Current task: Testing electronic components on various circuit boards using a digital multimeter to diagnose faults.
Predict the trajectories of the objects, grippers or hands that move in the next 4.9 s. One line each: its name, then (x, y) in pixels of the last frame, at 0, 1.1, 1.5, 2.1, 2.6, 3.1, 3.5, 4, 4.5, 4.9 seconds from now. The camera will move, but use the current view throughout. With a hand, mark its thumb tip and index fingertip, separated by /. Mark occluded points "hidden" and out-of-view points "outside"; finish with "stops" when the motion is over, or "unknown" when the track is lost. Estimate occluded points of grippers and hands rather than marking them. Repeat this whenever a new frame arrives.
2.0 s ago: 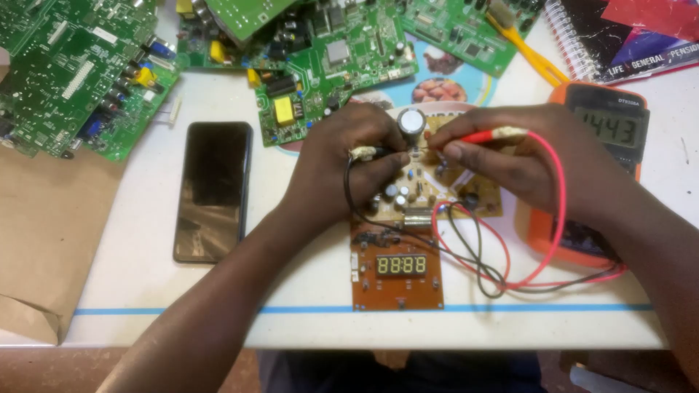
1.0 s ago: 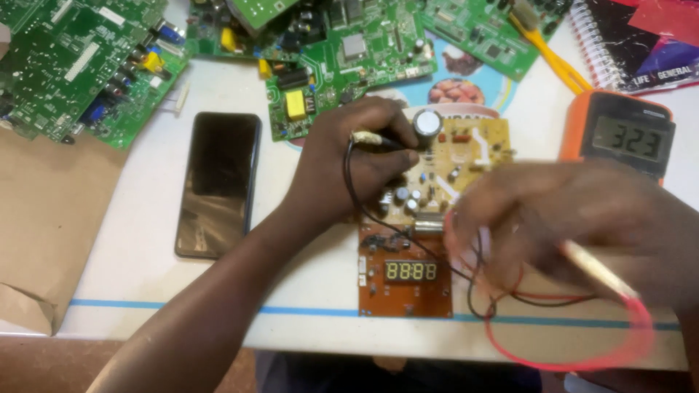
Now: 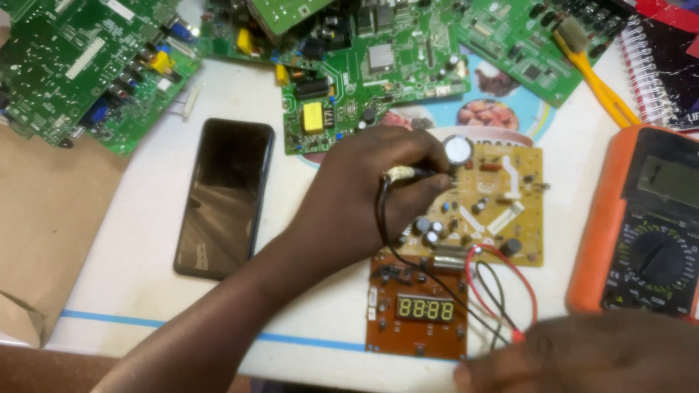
red multimeter probe: hidden (522, 183) (526, 184) (588, 135) (532, 154) (593, 129) outside (537, 220) (563, 159) (619, 186)
black multimeter probe: (417, 172) (421, 186) (419, 192) (421, 195) (387, 151) (354, 113) (368, 123) (401, 179) (438, 241) (426, 254)
tan circuit board with green underside: (453, 203) (453, 203) (453, 203) (453, 203) (450, 208) (486, 198) (540, 149) (439, 206) (438, 205) (424, 183)
brown seven-segment display board: (419, 308) (419, 308) (419, 308) (419, 308) (419, 308) (429, 341) (456, 382) stops
left hand: (450, 180)/(448, 179) (450, 197)/(451, 187) (451, 203)/(451, 191) (449, 206)/(455, 195) (418, 148)/(422, 140) (397, 105)/(403, 91) (392, 96)/(441, 104) (447, 170)/(462, 154) (485, 229)/(489, 213) (471, 221)/(490, 192)

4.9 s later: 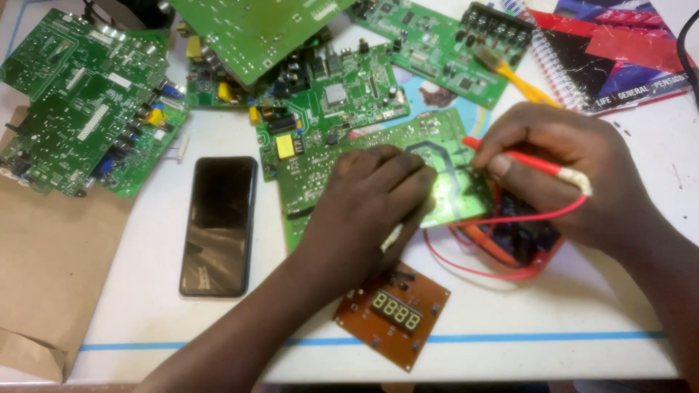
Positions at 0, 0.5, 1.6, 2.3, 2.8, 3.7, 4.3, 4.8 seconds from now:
red multimeter probe: (524, 159) (543, 129) (508, 156) (473, 199) (469, 206) (460, 215) (468, 205) (474, 194)
black multimeter probe: (391, 240) (411, 229) (431, 177) (386, 173) (368, 175) (368, 177) (372, 181) (359, 168)
tan circuit board with green underside: (380, 181) (380, 168) (367, 187) (353, 187) stops
left hand: (423, 207)/(433, 180) (408, 210)/(431, 160) (384, 184)/(411, 160) (400, 181)/(409, 176) (395, 187)/(399, 178) (398, 190)/(399, 179) (397, 188)/(399, 185) (394, 172)/(389, 173)
right hand: (494, 161)/(483, 166) (531, 139)/(507, 157) (475, 163)/(475, 162) (453, 203)/(458, 195) (445, 203)/(457, 202) (449, 205)/(460, 220) (443, 206)/(452, 205) (448, 197)/(449, 185)

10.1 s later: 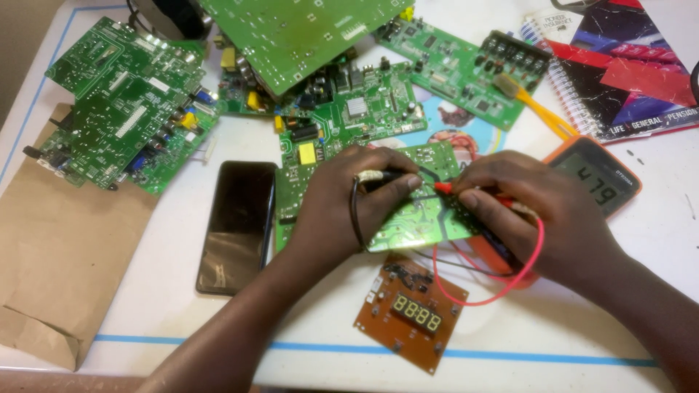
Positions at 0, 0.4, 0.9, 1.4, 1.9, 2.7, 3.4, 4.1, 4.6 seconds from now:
red multimeter probe: (485, 195) (485, 196) (500, 176) (481, 140) (488, 165) (488, 186) (495, 183) (486, 189) (488, 189)
right hand: (467, 200)/(457, 192) (466, 201)/(457, 195) (486, 175)/(475, 181) (473, 152)/(469, 149) (478, 176)/(478, 168) (483, 193)/(477, 183) (489, 190)/(488, 187) (487, 193)/(483, 192) (488, 192)/(485, 191)

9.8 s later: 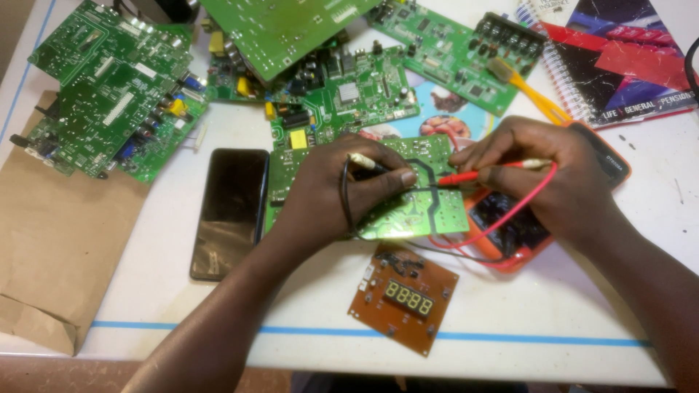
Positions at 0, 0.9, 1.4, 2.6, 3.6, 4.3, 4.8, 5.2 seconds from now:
red multimeter probe: (489, 170) (489, 171) (488, 171) (505, 166) (517, 103) (453, 198) (454, 191) (456, 187)
black multimeter probe: (378, 167) (378, 165) (378, 166) (328, 128) (292, 102) (316, 120) stops
tan circuit board with green underside: (365, 189) (365, 189) (365, 189) (362, 187) (390, 138) (395, 147) stops
left hand: (413, 177)/(408, 177) (413, 176)/(408, 177) (413, 174)/(409, 176) (349, 124)/(355, 127) (301, 83)/(329, 88) (329, 102)/(356, 105) (332, 106)/(357, 105) (335, 109)/(359, 109)
right hand: (486, 174)/(483, 175) (487, 173)/(483, 175) (489, 173)/(483, 174) (479, 161)/(459, 159) (477, 166)/(479, 109) (440, 207)/(418, 186) (446, 218)/(421, 183) (448, 199)/(424, 172)

